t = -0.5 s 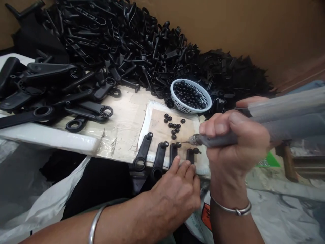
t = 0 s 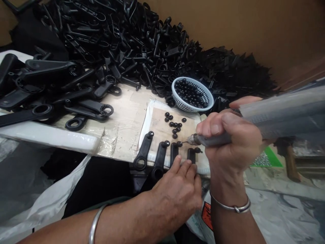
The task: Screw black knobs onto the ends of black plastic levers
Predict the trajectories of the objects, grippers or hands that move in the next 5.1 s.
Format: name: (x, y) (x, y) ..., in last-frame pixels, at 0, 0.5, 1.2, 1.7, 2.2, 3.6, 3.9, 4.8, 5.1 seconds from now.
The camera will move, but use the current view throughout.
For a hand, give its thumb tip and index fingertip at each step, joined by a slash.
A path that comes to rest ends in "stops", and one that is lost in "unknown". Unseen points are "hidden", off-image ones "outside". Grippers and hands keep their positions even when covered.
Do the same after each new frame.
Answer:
grey electric screwdriver: (262, 126) (248, 125) (320, 141) (307, 175) (287, 164) (241, 130) (242, 128) (236, 121) (260, 136)
black plastic lever with knob: (191, 158) (191, 157) (192, 158) (190, 168) stops
black plastic lever with knob: (174, 154) (174, 154) (173, 152) (174, 163) stops
left hand: (197, 187)/(197, 173) (196, 188)/(198, 173) (190, 183)/(197, 180) (151, 180)/(166, 167) (152, 175)/(167, 169) (154, 180)/(167, 173) stops
right hand: (218, 116)/(237, 111) (203, 113)/(211, 125) (283, 119)/outside (296, 150)/(297, 168) (269, 142)/(292, 134) (195, 120)/(217, 104) (195, 117)/(215, 105) (180, 118)/(189, 119) (230, 118)/(242, 117)

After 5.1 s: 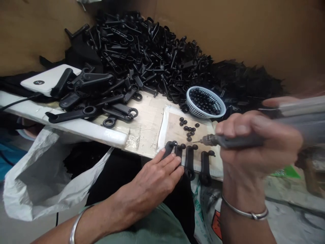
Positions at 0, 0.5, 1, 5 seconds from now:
grey electric screwdriver: (272, 134) (243, 131) (233, 128) hidden
left hand: (175, 174)/(185, 170) (173, 175)/(185, 171) (174, 175)/(184, 171) (79, 149)/(80, 147)
right hand: (248, 120)/(258, 121) (212, 121)/(231, 110) (201, 116)/(208, 134) unknown

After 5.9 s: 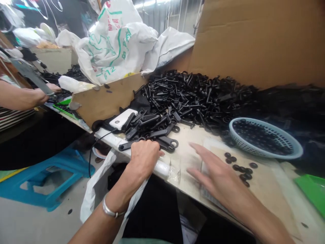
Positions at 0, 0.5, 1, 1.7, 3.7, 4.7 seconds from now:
black plastic lever: (167, 141) (192, 152) (275, 220) (264, 221) hidden (305, 236)
black plastic lever: (164, 146) (184, 154) (183, 149) (236, 196) (266, 224) (266, 224)
black plastic lever: hidden (172, 139) (171, 138) (171, 138) (175, 140) (185, 167)
left hand: (160, 152)/(154, 153) (172, 154)/(173, 153) (180, 159)/(183, 160) (249, 230)/(252, 224) (172, 140)/(174, 143) (193, 158)/(189, 148)
right hand: (194, 167)/(193, 146) (199, 165)/(191, 150) (304, 232)/(282, 211) outside/(273, 220) unknown

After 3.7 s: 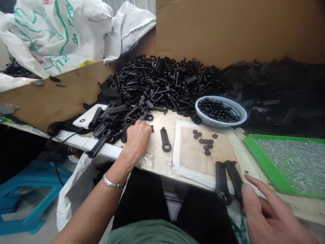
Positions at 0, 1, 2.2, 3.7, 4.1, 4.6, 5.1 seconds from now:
black plastic lever: hidden (243, 182) (240, 175) (235, 170) stops
black plastic lever: (222, 182) (222, 182) (222, 174) (218, 169) stops
black plastic lever: (166, 139) (168, 142) (206, 160) (207, 166) stops
black plastic lever: (149, 129) (158, 152) (193, 158) (190, 166) stops
small round black knob: (215, 136) (215, 136) (215, 136) (223, 134) (248, 150) (242, 164) (238, 164)
left hand: (144, 129)/(148, 132) (160, 142)/(158, 134) (219, 191)/(221, 180) (248, 203)/(245, 193) (247, 202)/(249, 197) (246, 202)/(246, 197) (248, 204)/(247, 197)

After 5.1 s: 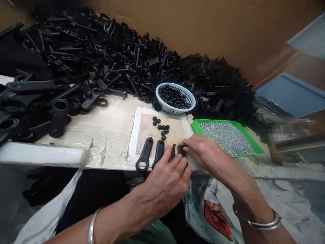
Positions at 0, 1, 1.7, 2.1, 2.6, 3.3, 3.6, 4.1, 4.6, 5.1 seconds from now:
black plastic lever: (182, 152) (183, 153) (183, 165) stops
small round black knob: (168, 127) (168, 127) (168, 128) (176, 130) (178, 145) (174, 148) stops
left hand: (187, 177)/(187, 171) (187, 175)/(187, 171) (176, 178)/(179, 168) (175, 175)/(179, 168) (176, 177)/(179, 171) (174, 179)/(181, 169) (174, 179)/(182, 169) (175, 177)/(179, 172) (175, 177)/(179, 172) (174, 178)/(180, 170)
right hand: (186, 148)/(184, 152) (183, 150)/(179, 139) (170, 128)/(166, 128) (178, 132)/(174, 130) (179, 148)/(177, 146) (179, 151)/(179, 156) (181, 152)/(174, 152) (174, 150)/(177, 151) (178, 150)/(175, 147) (179, 149)/(174, 153)

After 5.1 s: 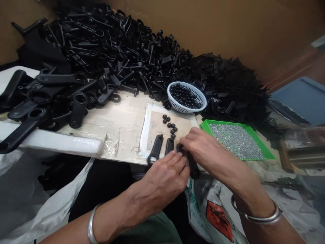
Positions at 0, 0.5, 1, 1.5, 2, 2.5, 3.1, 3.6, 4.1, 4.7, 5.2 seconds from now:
black plastic lever: (180, 150) (180, 152) (181, 163) stops
small round black knob: (176, 129) (176, 129) (176, 129) (179, 129) (182, 134) (173, 138) (173, 138) (173, 139) (175, 139) hidden hidden
small round black knob: hidden hidden hidden (172, 122) (172, 122) (172, 122) (172, 122) (172, 122) (168, 122) (162, 136) (162, 137)
left hand: (182, 175)/(189, 167) (182, 174)/(187, 169) (175, 173)/(178, 164) (169, 170)/(177, 163) (169, 169)/(177, 164) (169, 169)/(176, 164) (169, 169)/(177, 165) (169, 169)/(176, 164) (171, 172)/(176, 163) (162, 169)/(167, 162) (162, 168)/(168, 162)
right hand: (189, 148)/(183, 151) (196, 141)/(191, 132) (183, 132)/(181, 135) (180, 131)/(177, 129) (185, 136)/(178, 131) (176, 140)/(173, 138) (174, 139)/(175, 142) (175, 139)/(174, 139) (168, 126)/(168, 127) (166, 138)/(166, 137) (165, 137)/(162, 138)

